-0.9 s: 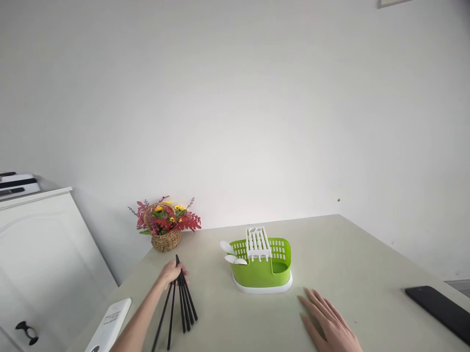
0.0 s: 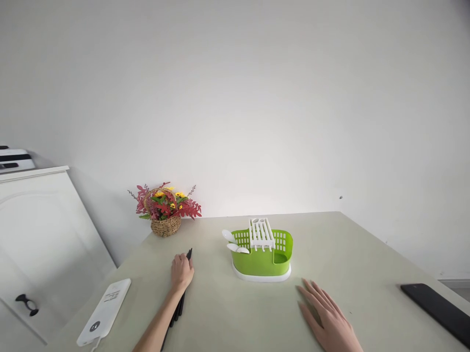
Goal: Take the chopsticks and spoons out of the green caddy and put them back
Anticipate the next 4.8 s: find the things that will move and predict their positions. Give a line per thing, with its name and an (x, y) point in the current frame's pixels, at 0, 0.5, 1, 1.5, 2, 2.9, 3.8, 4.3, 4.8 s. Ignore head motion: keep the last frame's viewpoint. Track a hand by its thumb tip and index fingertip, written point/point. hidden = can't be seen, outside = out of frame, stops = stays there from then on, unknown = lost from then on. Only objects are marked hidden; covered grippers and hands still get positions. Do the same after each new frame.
bunch of black chopsticks: (178, 301) (179, 305) (188, 292) stops
bunch of white spoons: (234, 244) (234, 244) (234, 244) (234, 244) (241, 246) (247, 248) (225, 223) (204, 250) (206, 281)
left hand: (188, 259)/(187, 259) (192, 261)/(188, 254) (213, 232)/(215, 225) (232, 228)/(239, 226) (235, 236)/(243, 235) (260, 259)/(248, 252) (220, 210)/(212, 219) (204, 234)/(198, 247) (216, 268)/(203, 269)

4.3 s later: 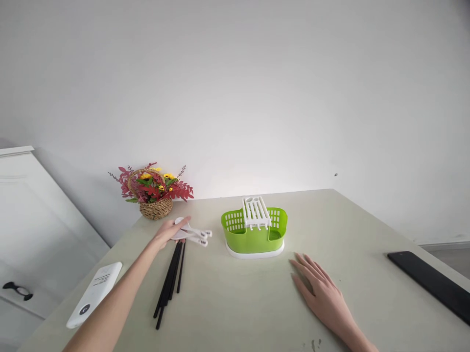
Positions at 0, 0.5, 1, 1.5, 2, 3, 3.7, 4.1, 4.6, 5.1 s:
bunch of white spoons: (192, 233) (194, 264) (196, 269) (201, 262) (195, 267) stops
green utensil caddy: (255, 230) (255, 230) (255, 230) (255, 230) (255, 230) (251, 227) (210, 212) (195, 211) (193, 213) (192, 216)
left hand: (193, 217)/(187, 229) (206, 249)/(194, 251) (210, 247)/(199, 252) (209, 238)/(200, 245) (202, 224)/(196, 229) (266, 214)/(261, 198) (211, 198)/(214, 189) (198, 198)/(199, 189) (194, 200)/(195, 190) (192, 202)/(193, 193)

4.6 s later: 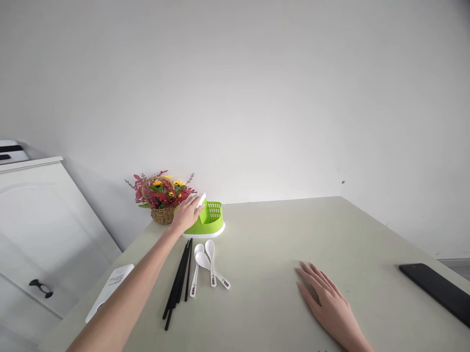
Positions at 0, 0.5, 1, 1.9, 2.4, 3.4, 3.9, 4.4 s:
bunch of black chopsticks: (179, 280) (179, 280) (179, 280) (179, 280) (179, 280) (176, 277) (168, 271) (200, 253)
left hand: (202, 206)/(204, 196) (201, 207)/(202, 198) (171, 211)/(176, 205) (172, 273)/(175, 277) (172, 274)/(174, 277) (180, 279)/(178, 275) (168, 278)/(170, 276) (208, 252)/(211, 260)

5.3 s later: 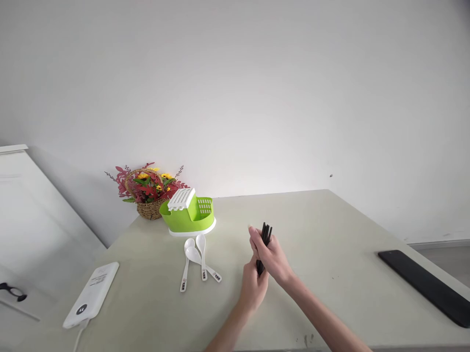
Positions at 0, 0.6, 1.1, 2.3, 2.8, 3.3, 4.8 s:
bunch of black chopsticks: (262, 251) (260, 252) (256, 260) (261, 265) (261, 265) (266, 273) (266, 273)
bunch of white spoons: (198, 259) (198, 259) (198, 259) (198, 259) (198, 259) (198, 259) (207, 250)
left hand: (270, 263)/(270, 265) (269, 268)/(265, 262) (264, 287)/(259, 261) (272, 290)/(264, 262) (274, 288)/(263, 259) (230, 269)/(224, 256) (195, 269)/(200, 260)
right hand: (251, 228)/(262, 249) (252, 224)/(261, 240) (251, 241)/(252, 243) (263, 248)/(260, 238) (259, 247)/(259, 239) (257, 245)/(260, 238) (267, 245)/(263, 239)

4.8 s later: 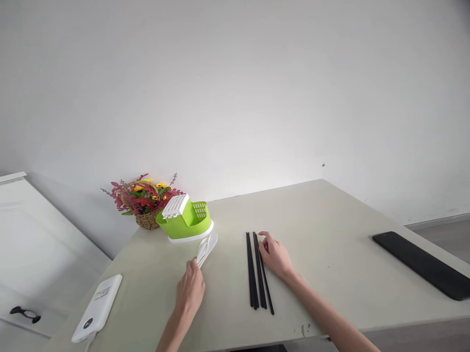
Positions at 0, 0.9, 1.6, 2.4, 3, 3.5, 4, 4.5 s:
bunch of white spoons: (203, 254) (254, 257) (277, 248) (288, 260) stops
green utensil caddy: (186, 218) (186, 218) (186, 218) (186, 218) (186, 218) (186, 218) (187, 218) (229, 206)
left hand: (194, 273)/(199, 264) (259, 255)/(260, 262) (280, 258)/(280, 253) (228, 271)/(229, 269) (228, 271)/(229, 269) (196, 244)/(196, 238) (176, 209)/(177, 203) (229, 196)/(228, 190)
right hand: (262, 243)/(258, 237) (254, 231)/(251, 240) (272, 225)/(272, 233) (277, 236)/(276, 237) (278, 236)/(278, 236) (313, 244)/(309, 241) (320, 250)/(315, 246) (319, 250)/(315, 246)

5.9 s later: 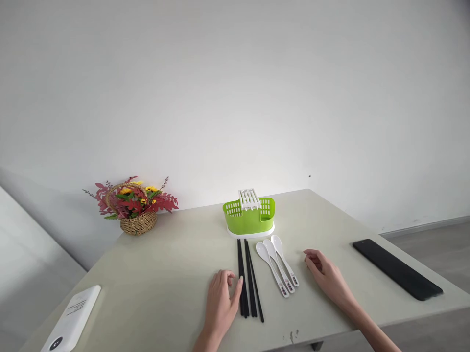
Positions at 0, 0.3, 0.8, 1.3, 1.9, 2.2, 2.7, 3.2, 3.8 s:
pair of black chopsticks: (242, 277) (241, 278) (229, 275) (224, 263) (227, 244) (226, 245) (231, 235) (236, 192) (237, 201)
left hand: (239, 280)/(236, 284) (241, 283)/(236, 286) (227, 279)/(224, 276) (219, 271)/(222, 275) (229, 250)/(230, 250) (229, 253)/(232, 253) (234, 261)/(235, 258) (231, 259)/(232, 259) (232, 259)/(234, 263)
right hand: (307, 260)/(304, 255) (307, 261)/(304, 257) (307, 259)/(305, 256) (307, 261)/(305, 257) (262, 240)/(260, 237) (224, 229)/(223, 223) (227, 213)/(233, 220) (237, 173)/(239, 178) (236, 185)/(238, 182)

